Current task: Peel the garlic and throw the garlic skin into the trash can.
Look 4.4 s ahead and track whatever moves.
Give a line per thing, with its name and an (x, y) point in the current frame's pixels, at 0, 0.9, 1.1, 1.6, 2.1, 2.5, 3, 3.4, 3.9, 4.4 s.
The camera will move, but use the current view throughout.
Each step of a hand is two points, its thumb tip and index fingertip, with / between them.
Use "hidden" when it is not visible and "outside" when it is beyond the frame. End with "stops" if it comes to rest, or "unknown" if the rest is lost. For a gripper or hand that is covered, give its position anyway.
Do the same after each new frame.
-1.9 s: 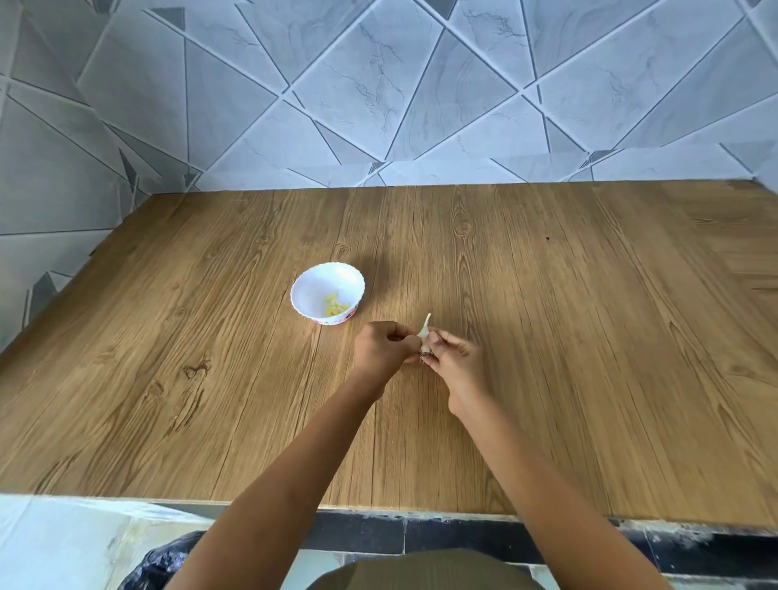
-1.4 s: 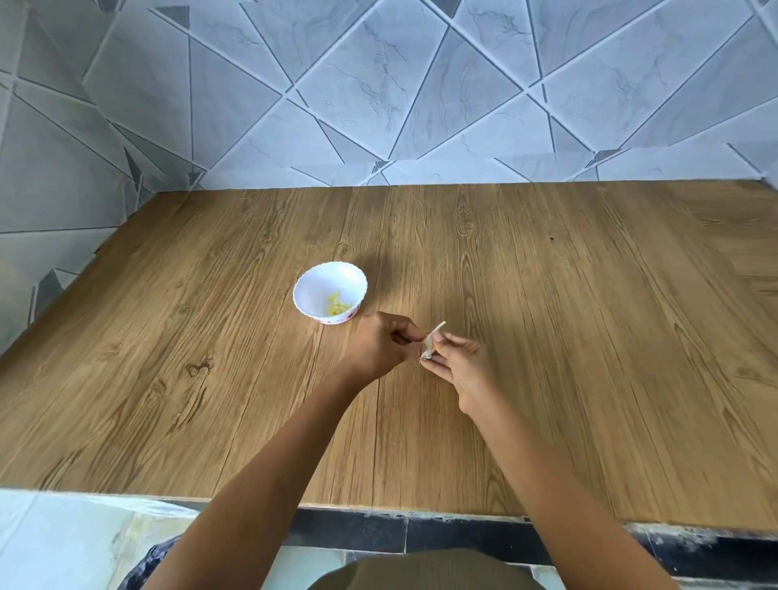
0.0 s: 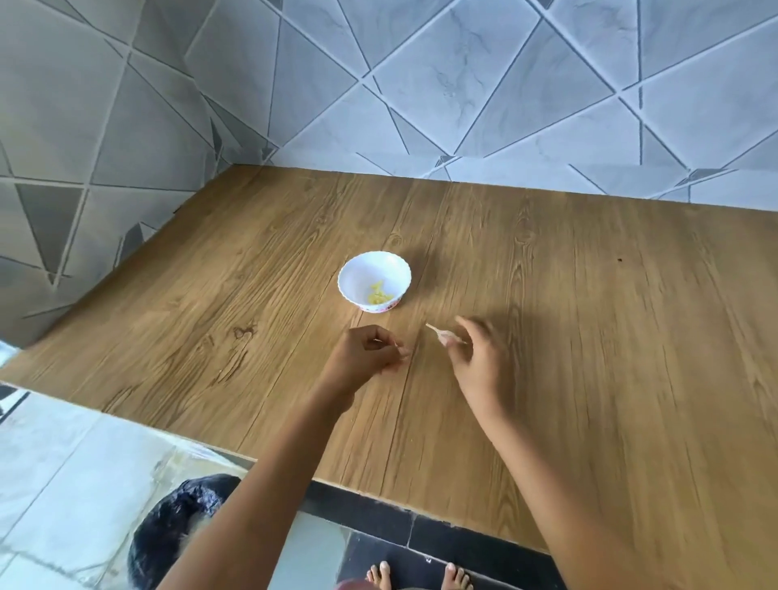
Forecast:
garlic clove: (402, 352) (371, 393) (375, 395) (382, 383) (385, 377) (379, 377) (374, 377) (369, 379) (376, 377) (377, 371)
left hand: (402, 354)/(399, 351) (372, 392)/(371, 394) (375, 392)/(374, 394) (380, 380)/(380, 385) (376, 372)/(376, 378) (372, 378)/(377, 376) (361, 381)/(366, 377) (358, 376)/(364, 374) (369, 375)/(372, 377) (369, 372)/(373, 372)
right hand: (445, 337)/(457, 324) (395, 399)/(411, 371) (396, 398)/(407, 369) (391, 383)/(386, 392) (383, 384)/(376, 386) (381, 382)/(373, 383) (385, 387)/(391, 392) (374, 377)/(371, 378) (381, 380)/(379, 371) (386, 373)/(381, 374)

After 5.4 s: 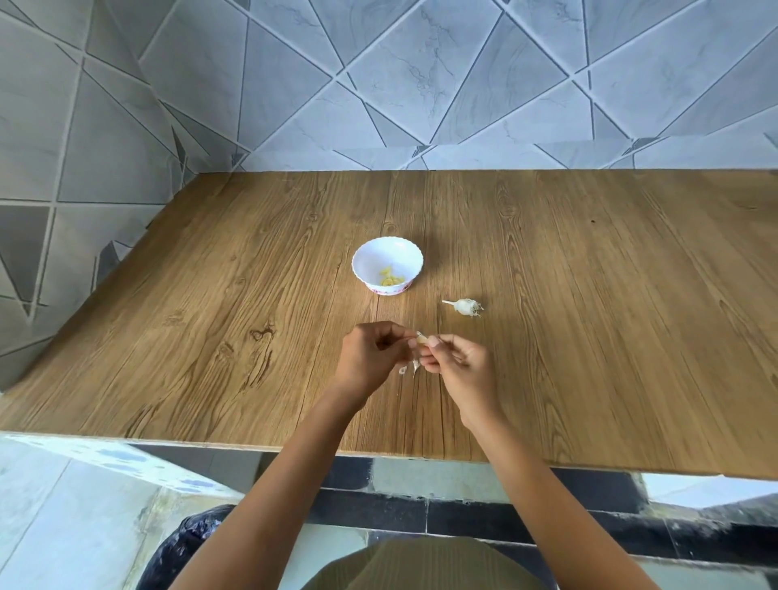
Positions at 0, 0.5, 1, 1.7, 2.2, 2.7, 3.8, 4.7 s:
garlic clove: (421, 338) (414, 343) (415, 344) (370, 323) (360, 324) (350, 325) stops
bunch of papery garlic skins: (412, 366) (412, 366) (412, 366) (412, 366) (412, 366) (412, 366) (464, 359) (479, 371)
left hand: (412, 344)/(415, 341) (406, 348)/(407, 341) (407, 351)/(407, 341) (371, 326)/(367, 324) (366, 324)/(380, 320) (414, 349)/(440, 352) (451, 352)/(472, 352) (411, 356)/(428, 358)
right hand: (430, 341)/(422, 341) (424, 349)/(429, 352) (425, 344)/(419, 339) (440, 365)/(448, 342) (453, 368)/(471, 343) (460, 366)/(476, 332) (464, 339)/(450, 338) (482, 342)/(462, 336)

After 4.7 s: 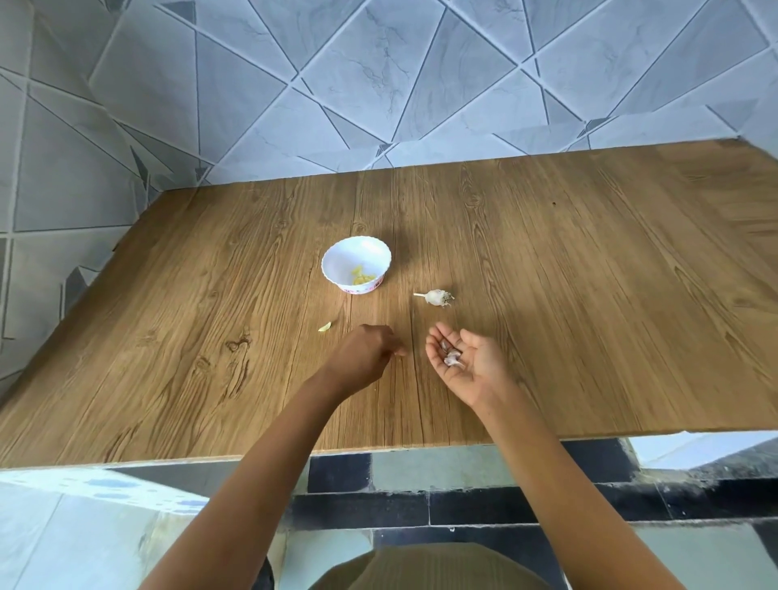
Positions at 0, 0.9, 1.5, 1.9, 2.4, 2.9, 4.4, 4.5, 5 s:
bunch of papery garlic skins: (452, 358) (438, 355) (428, 357) (452, 363) (525, 372) (500, 359) outside outside (202, 578)
left hand: (386, 350)/(403, 351) (378, 366)/(372, 366) (403, 343)/(406, 338) (396, 341)/(400, 332) (464, 332)/(466, 333) (481, 329)/(483, 333) outside outside outside
right hand: (453, 330)/(432, 325) (437, 327)/(415, 323) (428, 330)/(408, 328) (454, 334)/(433, 328) (532, 342)/(512, 333) (506, 331)/(486, 324) (52, 588)/outside outside (182, 562)/(185, 584)

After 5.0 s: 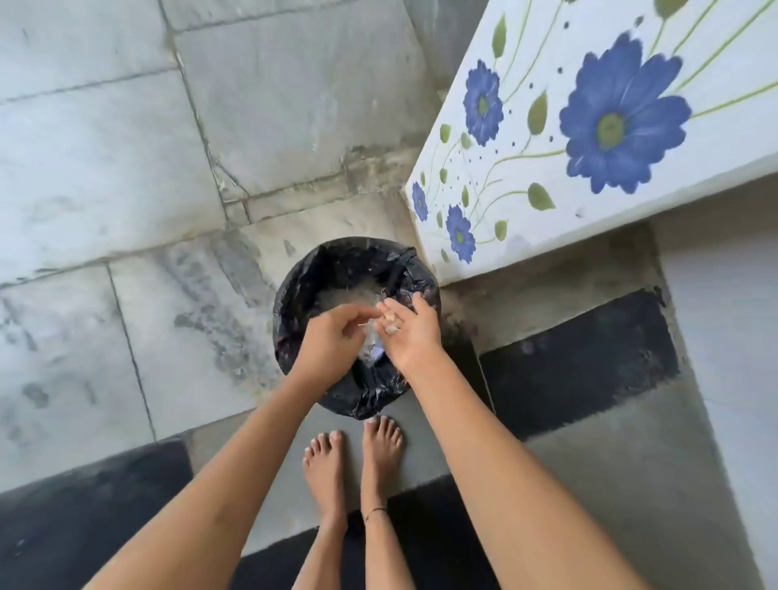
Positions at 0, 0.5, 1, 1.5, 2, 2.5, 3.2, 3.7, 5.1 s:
left hand: (357, 329)/(378, 314) (354, 318)/(354, 315) (351, 319)/(353, 305) (445, 538)/(423, 373) unknown
right hand: (410, 293)/(379, 304) (417, 304)/(380, 311) (397, 311)/(387, 312) (638, 529)/(660, 404) unknown

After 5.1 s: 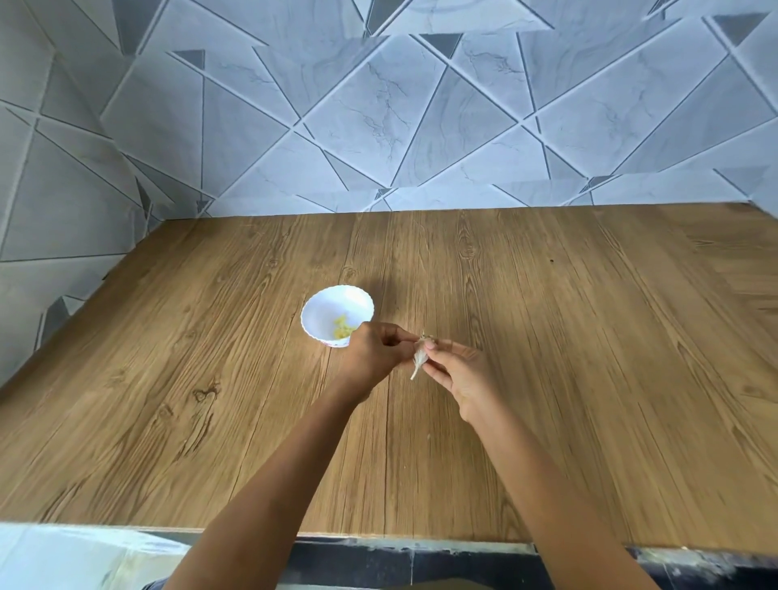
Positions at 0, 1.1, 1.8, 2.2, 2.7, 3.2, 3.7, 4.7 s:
white garlic bulb with stem: (421, 355) (440, 354) stops
left hand: (411, 346)/(416, 344) (369, 423)/(371, 418) (365, 416)/(370, 411) (369, 404)/(368, 415) (361, 404)/(360, 420) (364, 411)/(363, 424) (366, 417)/(369, 426) (361, 406)/(365, 417)
right hand: (421, 345)/(423, 344) (411, 421)/(416, 392) (392, 425)/(389, 401) (375, 407)/(379, 418) (371, 408)/(372, 409) (380, 411)/(384, 421) (382, 420)/(376, 422) (375, 411)/(369, 415)

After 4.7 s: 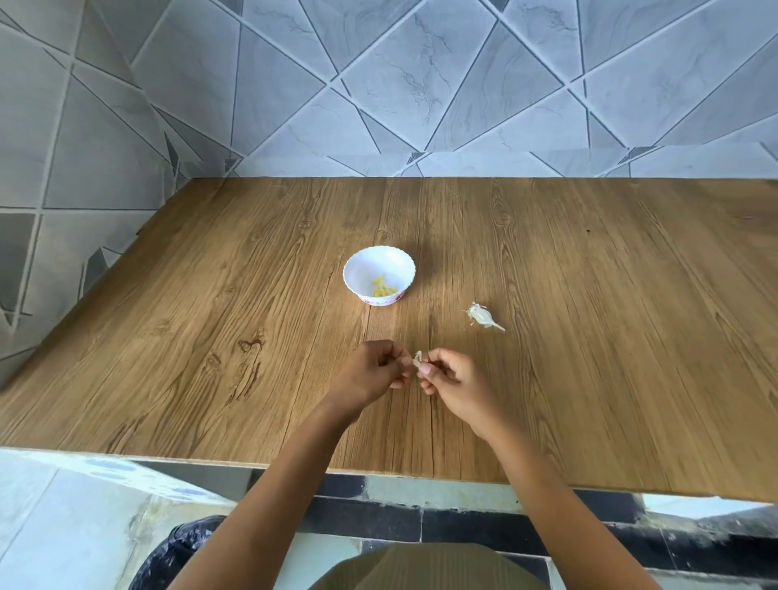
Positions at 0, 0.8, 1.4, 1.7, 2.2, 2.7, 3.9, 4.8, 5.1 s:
left hand: (407, 360)/(410, 370) (405, 361)/(406, 355) (403, 351)/(402, 354) (408, 360)/(410, 355) (415, 357)/(412, 364) (418, 356)/(416, 358) (419, 354)/(421, 361) (426, 361)/(425, 364) (424, 359)/(419, 365)
right hand: (419, 365)/(414, 368) (427, 361)/(423, 358) (426, 359)/(439, 369) (422, 365)/(420, 350) (420, 363)/(418, 361) (420, 362)/(416, 366) (429, 362)/(421, 373) (434, 364)/(429, 366) (428, 367)/(429, 371)

